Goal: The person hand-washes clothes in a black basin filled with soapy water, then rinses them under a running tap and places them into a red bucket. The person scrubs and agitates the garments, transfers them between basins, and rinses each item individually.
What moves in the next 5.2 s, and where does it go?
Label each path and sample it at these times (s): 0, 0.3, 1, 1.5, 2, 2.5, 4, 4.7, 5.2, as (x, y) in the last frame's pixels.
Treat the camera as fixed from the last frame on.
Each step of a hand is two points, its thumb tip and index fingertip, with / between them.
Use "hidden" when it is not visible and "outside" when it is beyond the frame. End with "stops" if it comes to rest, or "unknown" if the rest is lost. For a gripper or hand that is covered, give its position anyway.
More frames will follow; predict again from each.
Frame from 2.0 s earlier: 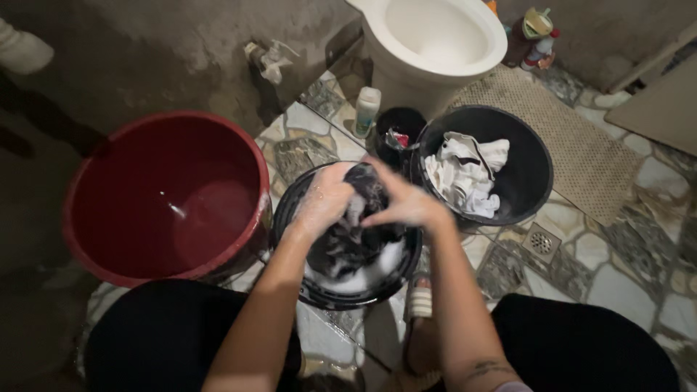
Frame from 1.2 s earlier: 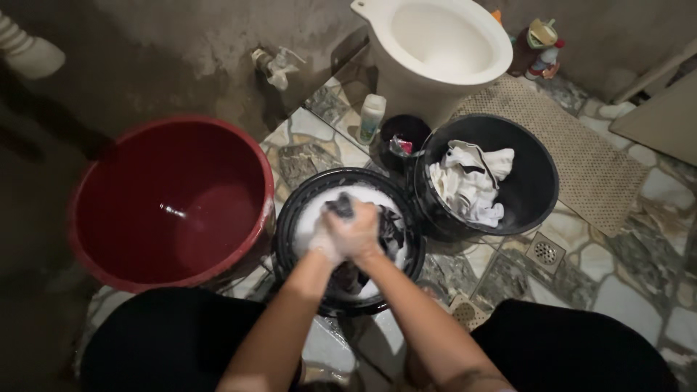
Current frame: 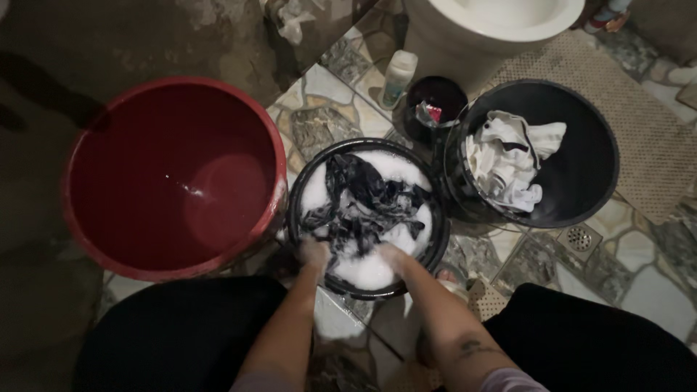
black garment: (359, 209) (360, 207) (376, 192) (366, 209) (364, 212) (380, 209) (358, 228) (365, 199) (366, 215)
left hand: (321, 244)/(317, 244) (328, 243)/(336, 244) (365, 176)/(357, 171) (325, 161)/(345, 164) (354, 177)/(367, 177) (349, 177)/(348, 168) (339, 201)/(352, 206) (360, 161)/(375, 165) (344, 190)/(352, 196)
right hand: (368, 266)/(372, 268) (391, 238)/(397, 239) (387, 192)/(387, 137) (368, 193)/(355, 158) (363, 179)/(371, 167) (413, 157)/(431, 132) (397, 189)/(389, 163) (342, 200)/(347, 183) (380, 210)/(386, 193)

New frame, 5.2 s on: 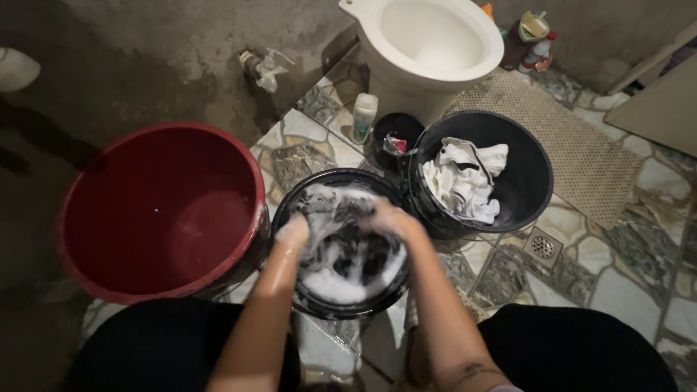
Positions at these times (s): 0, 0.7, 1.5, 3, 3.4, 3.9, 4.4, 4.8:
black garment: (346, 234) (342, 212) (342, 246) (331, 216) (370, 219) (351, 208) (352, 213) (352, 216)
left hand: (325, 213)/(334, 219) (287, 163)/(306, 163) (309, 218)/(314, 221) (300, 172)/(311, 175) (362, 224)/(360, 186) (346, 168)/(359, 167) (312, 162)/(335, 176) (344, 192)/(359, 193)
right hand: (357, 227)/(362, 211) (409, 167)/(395, 156) (356, 196)/(364, 194) (347, 243)/(344, 228) (369, 194)/(364, 191) (359, 234)/(355, 200) (377, 176)/(370, 159) (347, 205)/(353, 204)

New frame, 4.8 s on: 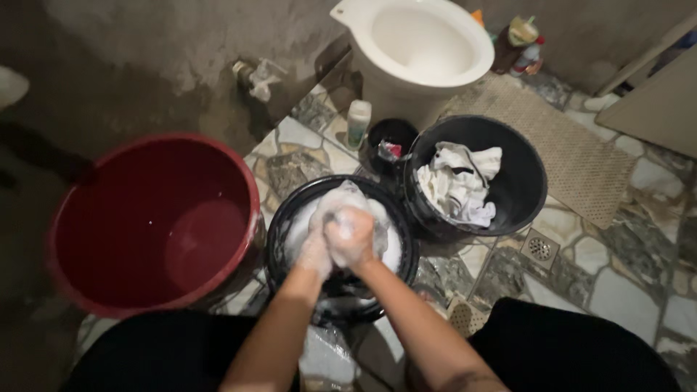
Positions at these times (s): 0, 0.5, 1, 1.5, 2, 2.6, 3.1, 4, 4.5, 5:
black garment: (344, 226) (344, 247) (347, 231) (347, 239) (333, 215) (349, 239) (335, 245) (330, 205) (346, 231) (349, 231)
left hand: (335, 203)/(351, 203) (359, 219)/(370, 216) (311, 201)/(330, 196) (330, 204)/(347, 204) (327, 189)/(328, 166) (332, 203)/(346, 205) (321, 240)/(314, 236) (305, 157)/(304, 172) (338, 207)/(350, 200) (322, 249)/(332, 231)
right hand: (339, 216)/(345, 215) (360, 246)/(347, 222) (328, 210)/(320, 198) (351, 194)/(358, 191) (366, 215)/(364, 209) (343, 193)/(344, 202) (374, 244)/(377, 239) (368, 221)/(367, 217) (321, 212)/(317, 207) (385, 176)/(376, 173)

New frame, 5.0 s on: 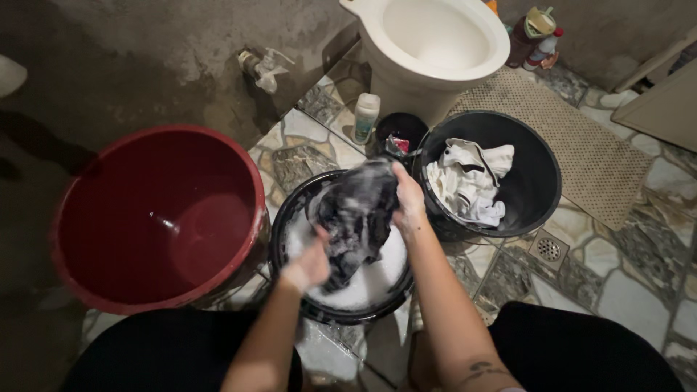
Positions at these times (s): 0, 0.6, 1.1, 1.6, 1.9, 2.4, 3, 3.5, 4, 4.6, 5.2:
black garment: (355, 221) (338, 200) (337, 227) (345, 233) (335, 235) (338, 236) (363, 201) (352, 233) (354, 225) (335, 216) (338, 228)
left hand: (328, 239)/(338, 221) (304, 165)/(312, 159) (331, 196)/(345, 192) (325, 204)/(336, 196) (311, 241)/(315, 245) (320, 232)/(317, 246) (321, 166)/(344, 172) (335, 198)/(349, 194) (339, 263)/(349, 269) (311, 227)/(324, 214) (335, 208)/(349, 200)
right hand: (393, 165)/(384, 162) (379, 207)/(373, 212) (321, 212)/(328, 206) (370, 202)/(375, 200) (369, 262)/(372, 268) (346, 220)/(337, 209) (397, 177)/(390, 169) (340, 206)/(346, 200) (374, 148)/(364, 146) (366, 243)/(358, 228) (357, 184)/(351, 186)

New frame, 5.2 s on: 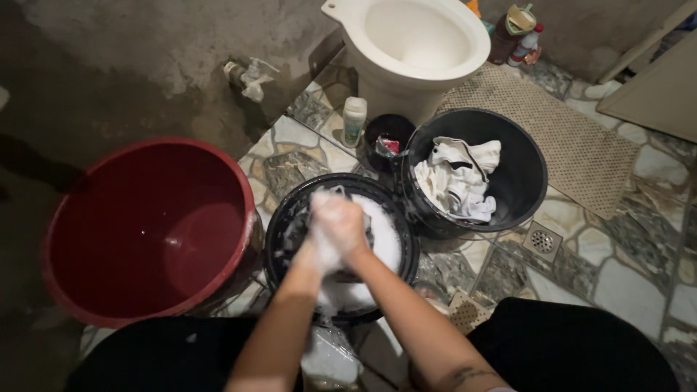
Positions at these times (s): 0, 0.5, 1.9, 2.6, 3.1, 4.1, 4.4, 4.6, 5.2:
black garment: (332, 234) (345, 239) (340, 234) (328, 238) (336, 208) (345, 230) (343, 231) (343, 217) (348, 221)
left hand: (329, 215)/(342, 206) (325, 211)/(342, 206) (311, 208)/(329, 207) (328, 259)/(328, 261) (316, 181)/(306, 163) (299, 209)/(327, 199) (345, 225)/(320, 220) (346, 198)/(340, 182) (335, 198)/(347, 198)
right hand: (349, 190)/(343, 193) (355, 202)/(365, 199) (369, 189)/(374, 184) (350, 224)/(342, 221) (368, 209)/(369, 205) (364, 192)/(364, 187) (370, 262)/(371, 218) (360, 243)/(360, 234) (346, 196)/(353, 192)

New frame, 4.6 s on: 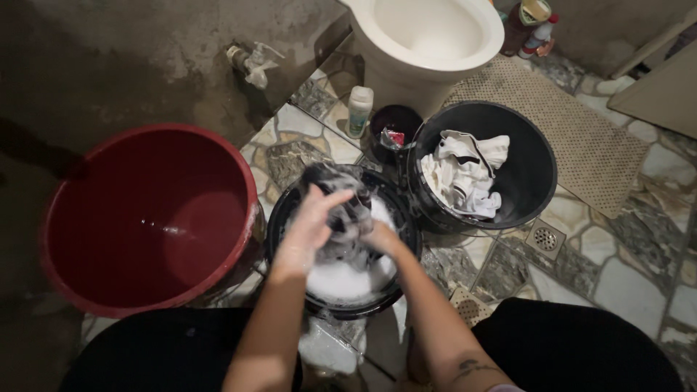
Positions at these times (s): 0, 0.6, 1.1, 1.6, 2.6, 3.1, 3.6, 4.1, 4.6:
black garment: (342, 212) (347, 217) (349, 233) (350, 187) (364, 216) (369, 220) (366, 216) (374, 213) (367, 232)
left hand: (346, 194)/(339, 177) (334, 194)/(346, 193) (344, 205)/(350, 198) (353, 198)/(362, 190) (334, 191)/(356, 186) (355, 203)/(352, 210) (368, 204)/(360, 207) (333, 176)/(358, 184) (361, 199)/(352, 191)
right hand: (358, 239)/(358, 229) (345, 192)/(352, 188) (371, 222)/(371, 172) (366, 178)/(365, 169) (389, 212)/(409, 165) (364, 228)/(352, 203) (347, 231)/(344, 202) (403, 189)/(393, 183) (341, 230)/(343, 221)

